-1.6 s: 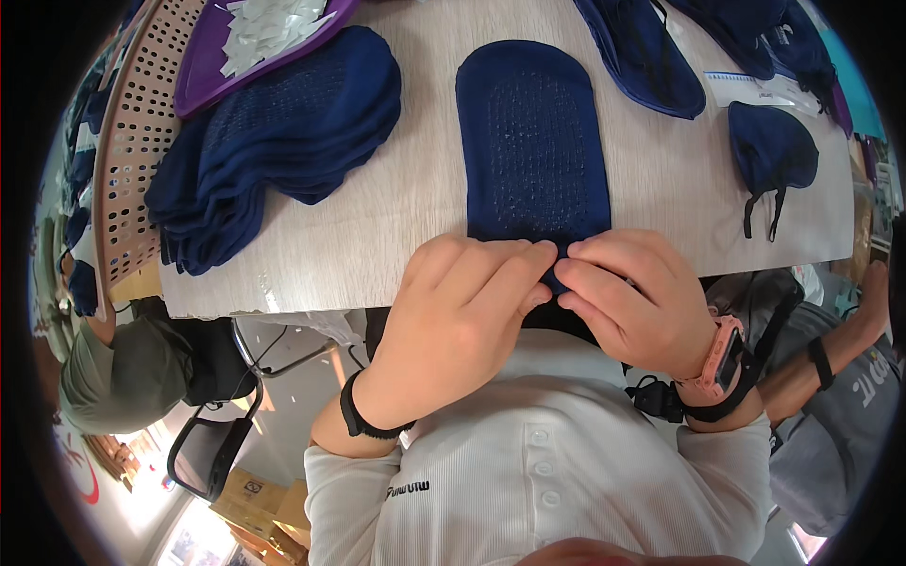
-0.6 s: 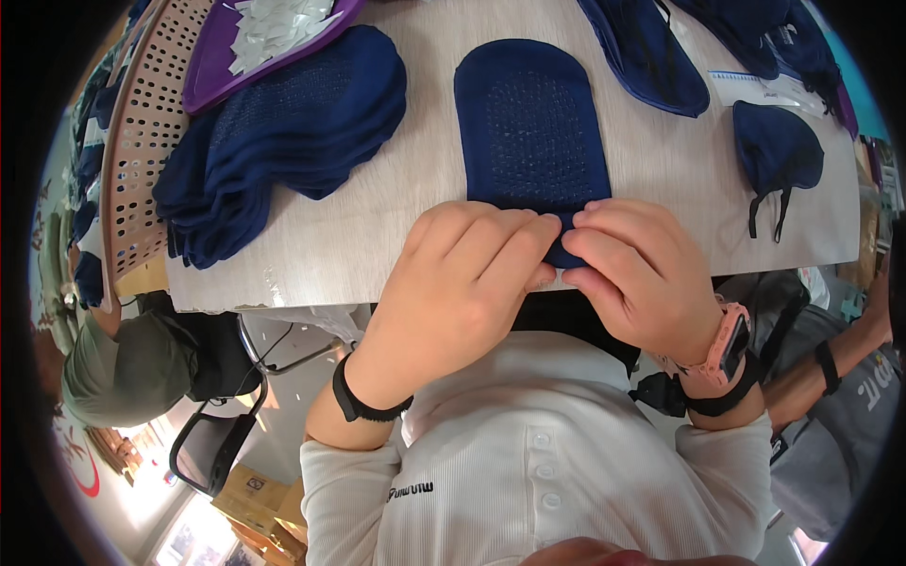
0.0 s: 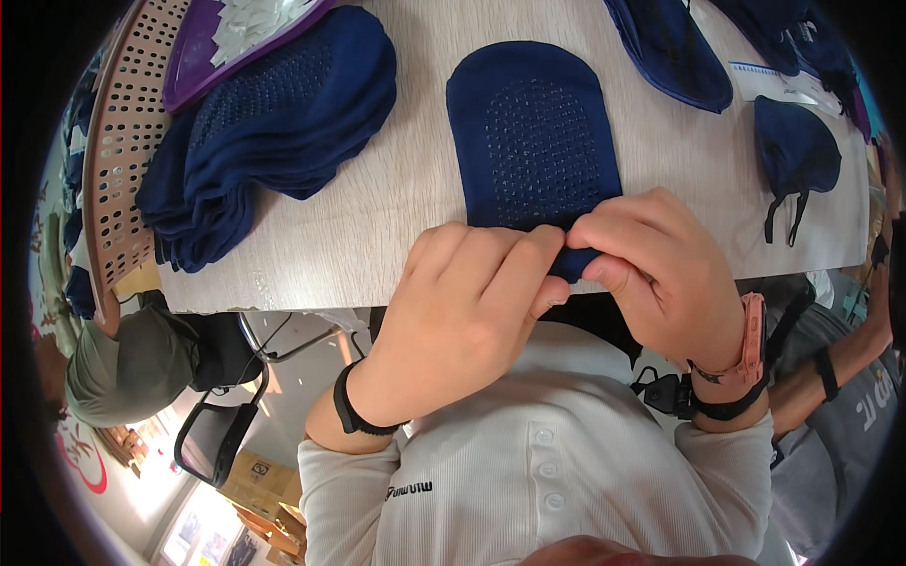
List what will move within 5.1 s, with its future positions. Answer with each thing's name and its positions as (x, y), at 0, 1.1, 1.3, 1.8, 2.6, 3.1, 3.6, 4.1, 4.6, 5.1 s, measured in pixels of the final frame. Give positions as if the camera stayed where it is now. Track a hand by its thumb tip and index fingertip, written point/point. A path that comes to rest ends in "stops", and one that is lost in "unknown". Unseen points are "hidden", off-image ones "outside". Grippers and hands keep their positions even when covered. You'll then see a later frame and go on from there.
navy sock with grip dots: (537, 160) (543, 152) (550, 161) (551, 170) (534, 180) (548, 178) (525, 181) (523, 185) (513, 191) (527, 175)
left hand: (548, 287)/(550, 241) (557, 270)/(561, 233) (562, 283)/(562, 241) (567, 286)/(558, 236) (559, 288)/(555, 240) (554, 290)/(546, 235) (539, 295)/(527, 238) (536, 294)/(526, 239) (531, 292)/(517, 237) (546, 291)/(538, 228)
right hand: (594, 266)/(587, 236) (597, 254)/(590, 230) (604, 265)/(595, 237) (631, 263)/(636, 233) (696, 333)/(715, 326) (588, 459)/(637, 516) (594, 272)/(617, 229) (696, 218)/(698, 217) (608, 485)/(645, 509) (583, 279)/(574, 257)

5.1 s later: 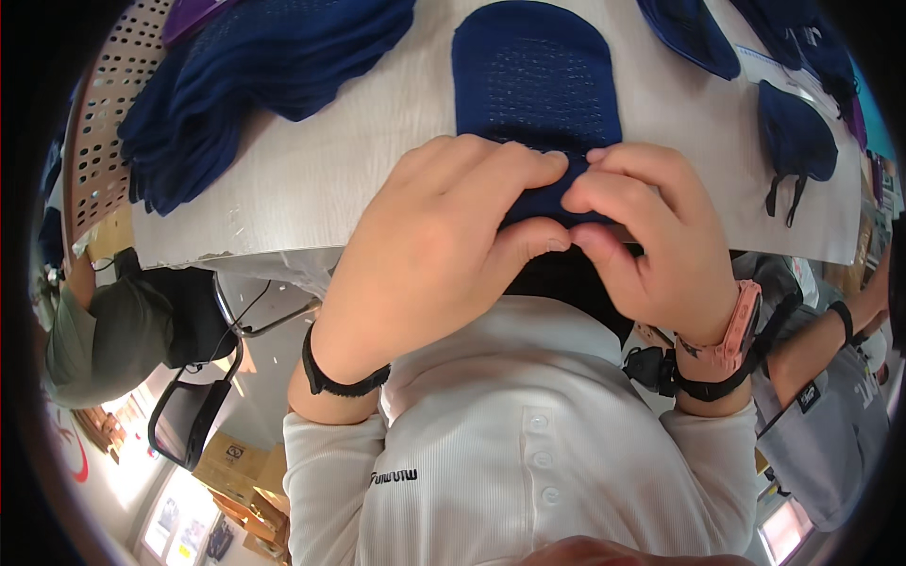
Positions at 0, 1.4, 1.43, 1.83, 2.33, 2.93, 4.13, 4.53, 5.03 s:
navy sock with grip dots: (538, 116) (536, 117) (534, 118) (535, 119) (525, 121) (526, 115) (549, 151) (547, 137) (556, 168)
left hand: (553, 239)/(548, 169) (456, 192)/(439, 205) (457, 191)/(440, 204) (462, 162)/(442, 182) (430, 175)/(429, 185) (515, 235)/(517, 180) (540, 247)/(564, 234) (531, 237)/(549, 202) (541, 271)/(561, 201)
right hand: (589, 232)/(585, 202) (593, 213)/(585, 195) (592, 214)/(585, 195) (590, 216)/(581, 196) (586, 208)/(571, 194) (584, 229)/(570, 194) (607, 220)/(586, 180) (589, 255)/(597, 219) (603, 239)/(595, 203)

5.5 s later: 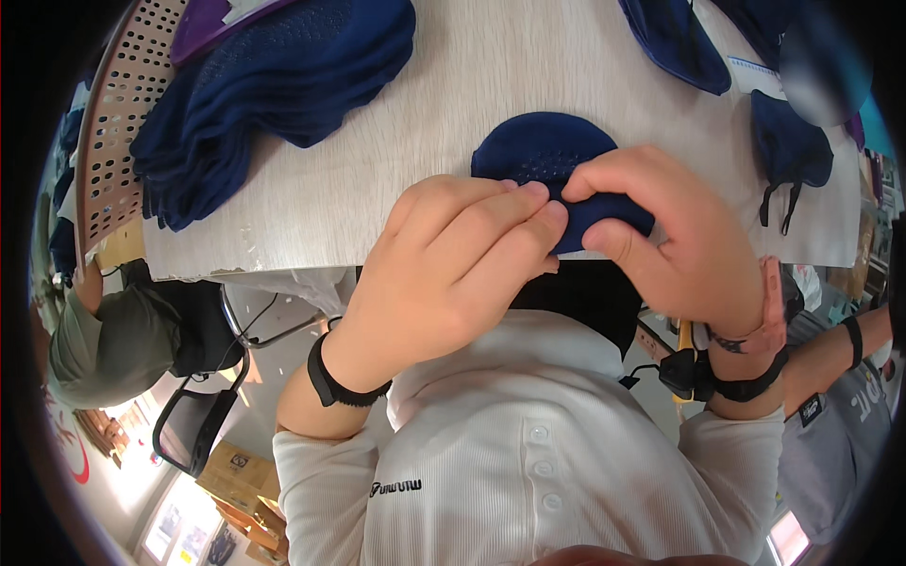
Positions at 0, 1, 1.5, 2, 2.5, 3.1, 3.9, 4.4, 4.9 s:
navy sock with grip dots: (555, 178) (507, 198) (496, 199) (508, 170) (471, 230) (476, 242) (464, 228) (509, 267) (450, 365)
left hand: (533, 260)/(542, 220) (473, 242)/(488, 202) (484, 223)/(482, 173) (514, 197)/(517, 85) (478, 247)/(453, 149) (513, 284)/(458, 205) (509, 258)/(477, 194) (551, 244)/(533, 198) (487, 280)/(482, 286)
right hand: (595, 242)/(583, 192) (543, 225)/(526, 189) (551, 236)/(548, 210) (535, 169)/(517, 141) (520, 265)/(497, 202) (515, 221)/(497, 194) (521, 258)/(517, 189) (539, 297)/(558, 270) (516, 426)/(503, 426)

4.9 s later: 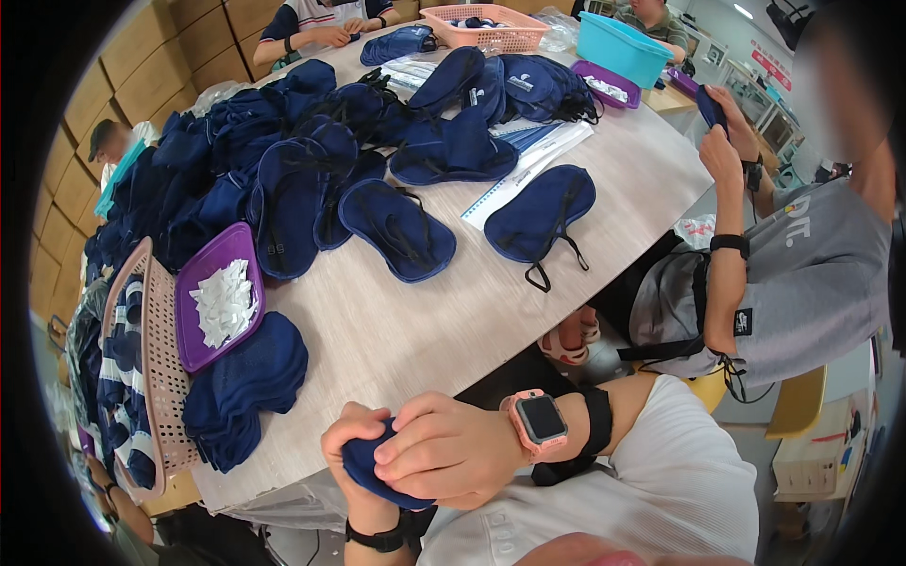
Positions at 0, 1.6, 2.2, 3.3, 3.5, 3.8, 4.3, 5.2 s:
navy sock with grip dots: (371, 466) (405, 415) (389, 405) (440, 338) (441, 353) (416, 404) (422, 378) (402, 402)
left hand: (376, 428)/(378, 433) (416, 431)/(391, 400) (400, 432)/(376, 418) (379, 411)/(365, 384) (397, 424)/(334, 368) (436, 440)/(380, 358) (432, 408)/(406, 359) (425, 423)/(407, 401)
right hand: (416, 484)/(402, 481) (416, 403)/(392, 394) (423, 432)/(396, 416) (453, 349)/(449, 322) (456, 367)/(450, 341) (442, 411)/(425, 387) (452, 387)/(444, 358) (652, 353)/(625, 296)

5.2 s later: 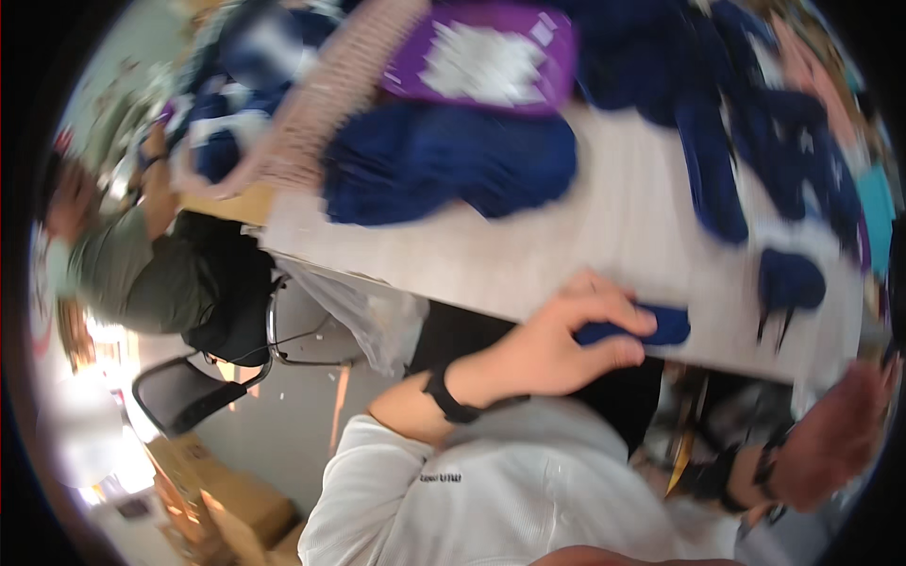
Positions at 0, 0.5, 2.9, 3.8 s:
left hand: (630, 359)/(642, 329) (625, 364)/(622, 321) (620, 358)/(613, 316) (616, 365)/(622, 328)
right hand: (811, 473)/(836, 429) (851, 384)/(855, 350) (875, 348)/(886, 313) (663, 410)/(727, 305)

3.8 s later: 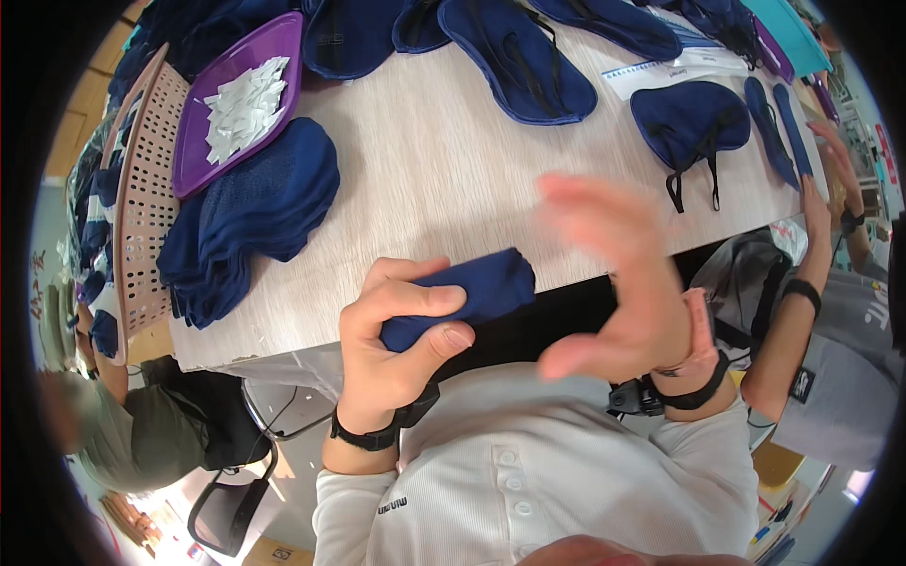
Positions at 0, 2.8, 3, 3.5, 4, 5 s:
navy sock with grip dots: (462, 294) (499, 326) (500, 328) (480, 339) (429, 379) (442, 339)
right hand: (544, 371)/(556, 203) (531, 369)/(531, 271) (531, 373)/(532, 274) (500, 370)/(490, 320) (456, 405)/(427, 373) (464, 363)/(451, 316)

